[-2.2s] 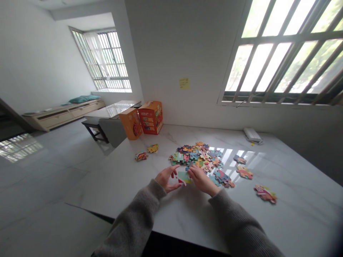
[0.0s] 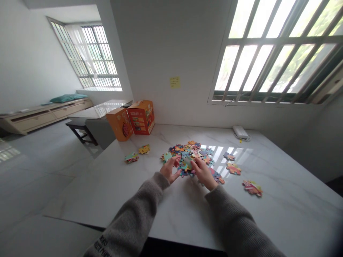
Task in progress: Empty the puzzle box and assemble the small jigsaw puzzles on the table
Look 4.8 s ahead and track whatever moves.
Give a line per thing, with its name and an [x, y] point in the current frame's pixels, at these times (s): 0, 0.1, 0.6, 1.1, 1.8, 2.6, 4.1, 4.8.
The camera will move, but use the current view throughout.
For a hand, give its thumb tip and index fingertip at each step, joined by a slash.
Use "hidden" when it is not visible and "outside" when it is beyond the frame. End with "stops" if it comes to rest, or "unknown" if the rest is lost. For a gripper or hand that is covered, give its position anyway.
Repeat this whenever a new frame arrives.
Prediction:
green patterned puzzle piece: [186, 163] [185, 165] [160, 154] [132, 154] [132, 156] [132, 156] hidden hidden
mint green puzzle piece: [168, 156] [168, 156] [168, 156] [168, 156] [168, 156] [185, 167] [132, 155] [132, 155]
left hand: [181, 170]/[181, 158] [182, 174]/[182, 157] [160, 159]/[157, 152] [133, 157]/[129, 154] [168, 161]/[166, 159] [181, 172]/[181, 161] [171, 164]/[170, 157] [173, 162]/[174, 158]
right hand: [191, 161]/[193, 167] [189, 163]/[194, 169] [189, 164]/[187, 167] [188, 165]/[186, 167] [187, 167]/[184, 167] [187, 163]/[189, 170] [190, 166]/[187, 167] [193, 170]/[189, 169]

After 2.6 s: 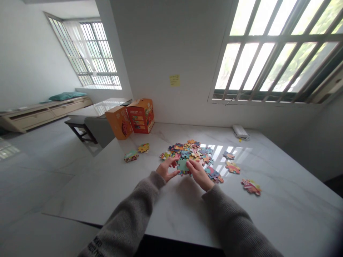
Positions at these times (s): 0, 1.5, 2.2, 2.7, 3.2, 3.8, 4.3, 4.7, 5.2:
mint green puzzle piece: [183, 166] [131, 154] stops
blue and orange striped puzzle piece: hidden hidden hidden hidden hidden [192, 160] [212, 157] [236, 166] [234, 166]
left hand: [180, 171]/[180, 161] [169, 163]/[169, 156] [172, 161]/[173, 158] [184, 168]/[184, 163] [185, 164]/[188, 167] [184, 167]/[187, 160] [182, 169]/[187, 163] [183, 170]/[187, 167] [175, 163]/[178, 161]
right hand: [186, 162]/[188, 169] [189, 165]/[186, 166] [192, 169]/[188, 168] [191, 164]/[188, 165] [192, 160]/[190, 163] [191, 161]/[188, 158] [216, 156]/[214, 161] [241, 162]/[236, 161] [223, 162]/[220, 159]

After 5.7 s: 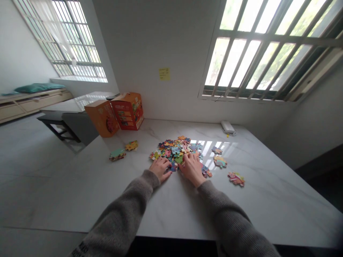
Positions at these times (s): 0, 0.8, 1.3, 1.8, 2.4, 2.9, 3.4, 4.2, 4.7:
leaf green puzzle piece: [179, 159] [174, 166] [177, 158] [172, 160] [158, 155] [132, 145] stops
yellow-green patterned puzzle piece: hidden [156, 155] [156, 155] [156, 155] [156, 155] [156, 155] [155, 156] [178, 163] [182, 166]
left hand: [172, 172]/[172, 167] [173, 159]/[174, 164] [176, 168]/[175, 153] [171, 168]/[169, 156] [158, 161]/[154, 152] [135, 148]/[129, 145] [157, 160]/[154, 158] [175, 165]/[176, 155] [177, 166]/[174, 165]
right hand: [179, 164]/[183, 160] [180, 162]/[181, 166] [182, 161]/[184, 166] [181, 162]/[179, 160] [180, 165]/[177, 163] [180, 165]/[177, 163] [181, 164]/[178, 162] [183, 161]/[179, 159] [184, 159]/[185, 157]

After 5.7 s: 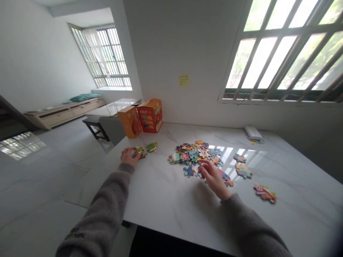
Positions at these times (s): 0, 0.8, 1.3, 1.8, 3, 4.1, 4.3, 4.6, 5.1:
mint and white puzzle piece: [173, 158] [176, 157] [172, 156] [181, 158] [151, 148] [142, 151] stops
teal blue puzzle piece: hidden hidden hidden hidden hidden [195, 154] [194, 156] [189, 165] [191, 169]
left hand: [140, 154]/[136, 150] [174, 161]/[174, 158] [173, 159]/[175, 155] [181, 164]/[182, 159] [152, 152]/[148, 146] [140, 153]/[138, 148] [155, 158]/[157, 156] [187, 165]/[188, 161] [190, 176]/[189, 162]
right hand: [201, 167]/[199, 162] [200, 168]/[197, 164] [200, 168]/[198, 163] [197, 166]/[195, 162] [196, 167]/[194, 165] [193, 158]/[193, 151] [194, 155]/[194, 155] [190, 164]/[192, 170] [194, 164]/[198, 171]

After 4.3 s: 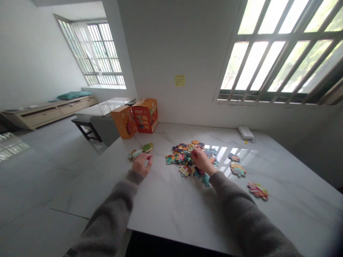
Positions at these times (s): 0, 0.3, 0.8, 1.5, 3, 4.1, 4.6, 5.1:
teal blue puzzle piece: [191, 156] [185, 165] [187, 170] [132, 170] stops
orange and yellow window-pattern puzzle piece: [185, 170] [185, 170] [185, 170] [185, 170] [184, 169] [187, 165] [187, 163] [175, 159]
left hand: [151, 159]/[152, 157] [184, 166]/[185, 162] [187, 177]/[186, 163] [165, 175]/[166, 176] [183, 173]/[182, 164] [181, 161]/[181, 157] [185, 169]/[185, 156] [176, 166]/[172, 155]
right hand: [191, 155]/[191, 155] [187, 165]/[189, 171] [191, 164]/[194, 171] [187, 169]/[185, 169] [187, 171]/[190, 169] [193, 164]/[192, 164] [192, 165]/[194, 167] [191, 166]/[190, 165]

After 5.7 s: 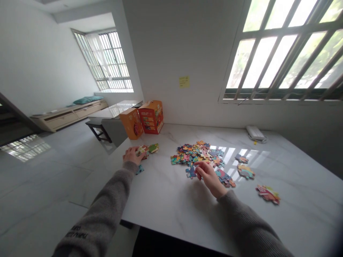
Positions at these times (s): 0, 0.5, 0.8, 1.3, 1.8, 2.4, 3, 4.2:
orange and teal puzzle piece: hidden hidden hidden [172, 157] [195, 166] [192, 169] [191, 168] [139, 168]
left hand: [145, 152]/[139, 149] [161, 159]/[160, 156] [177, 164]/[179, 161] [174, 159]/[175, 155] [194, 170]/[188, 169] [189, 162]/[188, 161] [192, 173]/[189, 162] [174, 171]/[173, 161]
right hand: [196, 167]/[195, 166] [197, 166]/[195, 165] [197, 167]/[195, 166] [198, 167]/[196, 165] [198, 163]/[200, 170] [194, 168]/[198, 175] [194, 167]/[196, 175] [193, 170]/[191, 172]

